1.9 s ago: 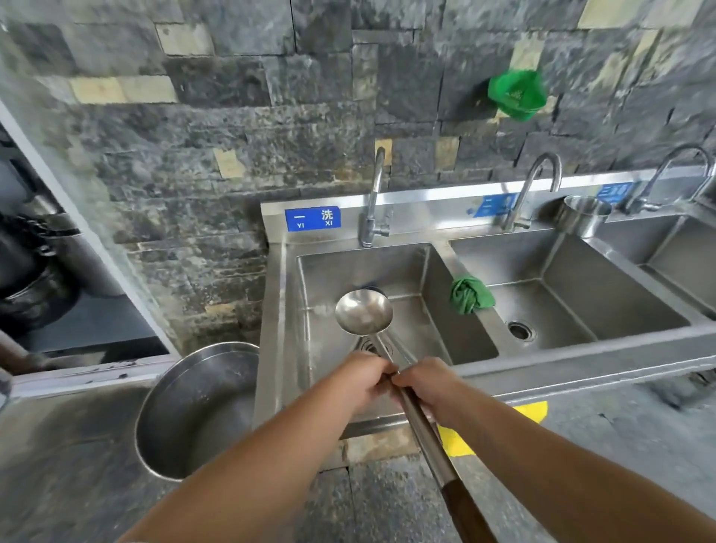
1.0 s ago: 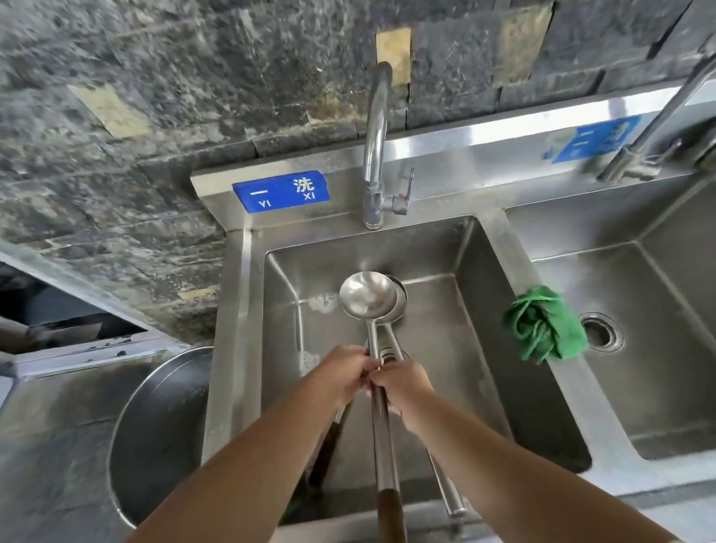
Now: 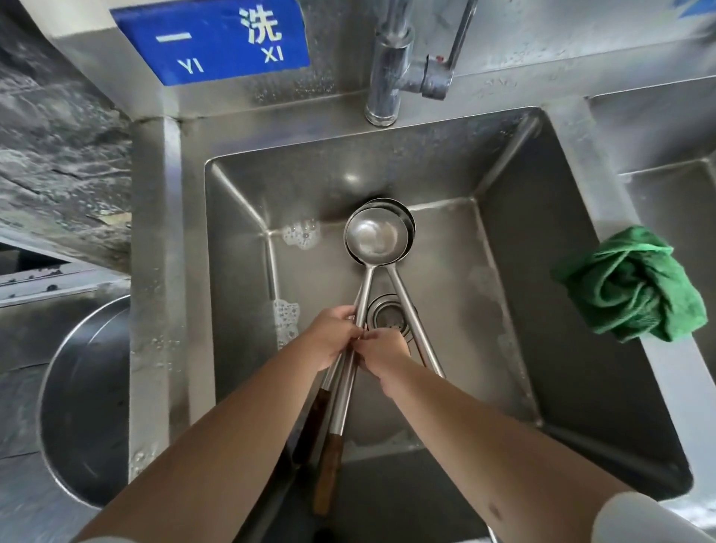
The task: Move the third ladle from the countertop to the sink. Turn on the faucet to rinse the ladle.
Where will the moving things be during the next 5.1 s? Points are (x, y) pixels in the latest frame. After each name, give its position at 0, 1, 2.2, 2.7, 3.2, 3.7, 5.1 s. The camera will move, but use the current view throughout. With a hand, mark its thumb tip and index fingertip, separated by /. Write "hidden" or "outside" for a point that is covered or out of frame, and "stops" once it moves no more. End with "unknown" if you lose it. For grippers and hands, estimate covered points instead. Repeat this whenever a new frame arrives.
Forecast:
steel ladle with light wooden handle: (352, 347) (351, 324) (364, 276) (364, 276) (364, 276) (364, 276) (344, 325)
chrome faucet lever: (456, 45) (456, 45) (476, 20) (474, 36) (472, 50) (469, 51) (466, 44)
left hand: (360, 335)/(367, 315) (362, 294)/(347, 277) (417, 51)/(406, 32) (400, 25)/(398, 24) (405, 37)/(400, 29) (408, 48)/(401, 34) (369, 311)/(369, 298)
right hand: (354, 342)/(352, 343) (352, 313)/(359, 288) (478, 19)/(467, 43) unknown

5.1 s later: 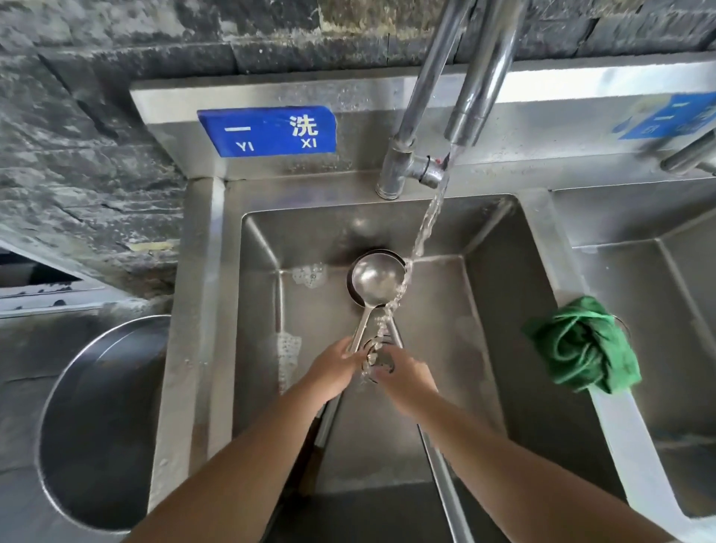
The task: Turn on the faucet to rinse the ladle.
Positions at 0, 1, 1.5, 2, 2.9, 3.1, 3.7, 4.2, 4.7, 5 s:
steel ladle with light wooden handle: (349, 360) (343, 381) (368, 413) (330, 417) (336, 458) (324, 445) (317, 484) (329, 489) (342, 501) (342, 471)
left hand: (367, 350)/(367, 339) (358, 374)/(363, 364) (371, 367)/(380, 374) (375, 344)/(379, 338) (372, 352)/(377, 357) (353, 353)/(354, 339) (352, 364)/(354, 374) (368, 352)/(362, 362) (364, 358)/(371, 368) (357, 350)/(367, 342)
right hand: (380, 366)/(382, 364) (346, 357)/(346, 355) (367, 362)/(359, 365) (328, 368)/(344, 352) (360, 367)/(361, 287) (419, 357)/(398, 276) (381, 336)/(369, 270) (349, 356)/(357, 278) (397, 331)/(387, 282) (423, 286)/(378, 289)

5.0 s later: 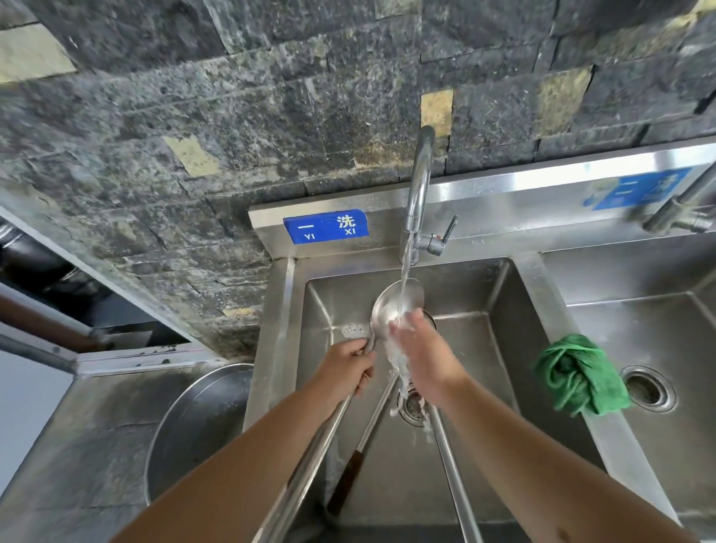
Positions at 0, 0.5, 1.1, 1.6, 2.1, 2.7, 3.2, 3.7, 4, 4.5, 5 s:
steel ladle with light wooden handle: (349, 394) (360, 385) (379, 347) (379, 342) (383, 349) (367, 373) (335, 408) (465, 385) (529, 354) (498, 359) (407, 326)
left hand: (372, 357)/(380, 353) (390, 310)/(397, 327) (386, 235)/(396, 269) (416, 252)/(417, 252) (408, 267)/(433, 297) (387, 358)/(389, 366) (379, 383)/(372, 385) (469, 345)/(471, 350) (482, 362)/(497, 373) (459, 380)/(457, 383) (428, 388)/(435, 384)
right hand: (411, 312)/(386, 318) (417, 283)/(414, 280) (407, 269)/(421, 262) (410, 254)/(420, 264) (404, 278)/(402, 281) (389, 322)/(386, 324) (391, 358)/(387, 353) (448, 385)/(439, 392) (495, 393)/(491, 396) (491, 405)/(490, 401) (477, 404)/(484, 375)

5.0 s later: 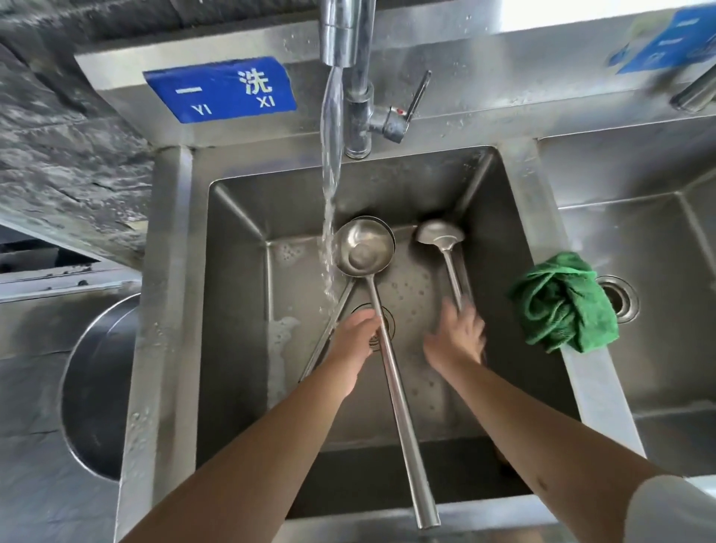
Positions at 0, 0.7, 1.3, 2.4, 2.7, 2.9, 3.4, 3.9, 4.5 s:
all-steel ladle: (387, 353) (380, 339) (417, 364) (407, 352) (410, 339) (412, 337) (402, 327) (385, 306) (423, 296)
left hand: (379, 322)/(387, 318) (332, 314)/(341, 312) (318, 302)/(324, 292) (304, 279)/(299, 265) (308, 274)/(303, 251) (295, 228)/(317, 230) (331, 249)/(343, 220) (326, 229)/(346, 228) (358, 212)/(372, 204)
right hand: (437, 335)/(447, 300) (363, 302)/(361, 311) (362, 322)/(364, 334) (350, 329)/(341, 338) (344, 278)/(344, 313) (337, 301)/(350, 304) (336, 236)/(326, 264) (336, 258)/(334, 276) (374, 225)/(382, 257)

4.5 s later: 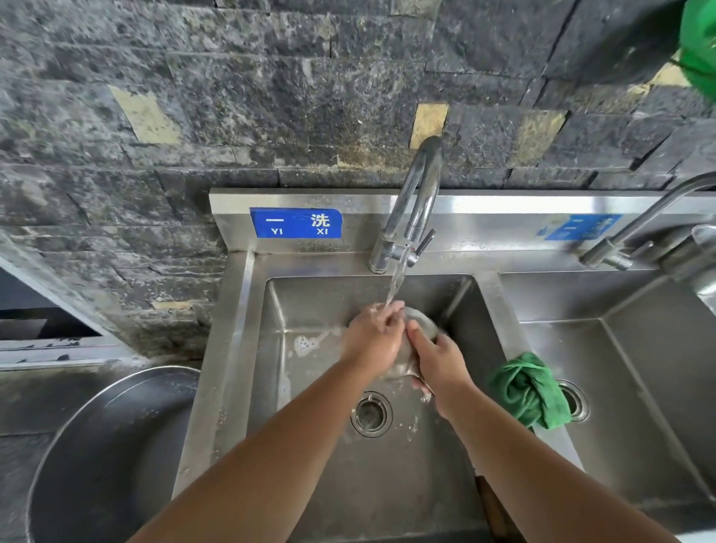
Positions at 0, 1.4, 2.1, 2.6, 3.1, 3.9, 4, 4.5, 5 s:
all-steel ladle: (425, 381) (426, 419) (466, 435) (462, 419) (438, 398) stops
steel ladle with dark wooden handle: (328, 420) (328, 420) (328, 420) (328, 420) (328, 420) (319, 383) (318, 384) (323, 399) (394, 419)
left hand: (399, 311)/(403, 307) (436, 401)/(440, 397) (456, 367)/(467, 373) (437, 366)/(463, 377) (400, 380)/(417, 393) (323, 407)/(320, 401) (320, 406)/(318, 407) (330, 400)/(337, 404) (334, 396)/(326, 399)
right hand: (409, 320)/(409, 343) (417, 342)/(418, 341) (480, 437)/(478, 439) (471, 410)/(471, 401) (434, 413)/(435, 375) unknown

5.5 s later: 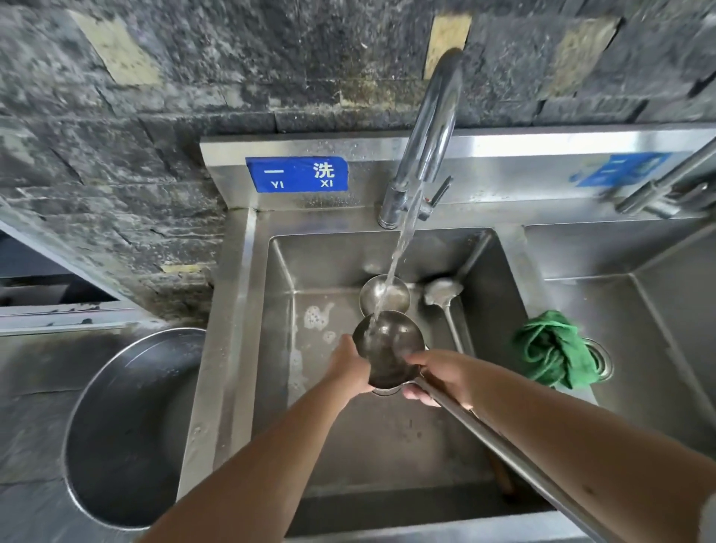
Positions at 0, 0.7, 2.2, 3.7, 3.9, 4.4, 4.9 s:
steel ladle with dark wooden handle: (447, 403) (437, 404) (442, 371) (442, 403) (432, 394) (432, 369) (399, 385)
left hand: (358, 364)/(360, 349) (359, 328)/(357, 318) (402, 255)/(394, 261) (376, 347)/(368, 335) (416, 360)/(422, 368) (431, 358)/(437, 351) (400, 359)/(409, 344)
right hand: (404, 362)/(403, 380) (404, 358)/(397, 367) (386, 315)/(385, 305) (414, 364)/(402, 361) (403, 352)/(393, 328) (419, 329)/(412, 317) (388, 397)/(388, 393)

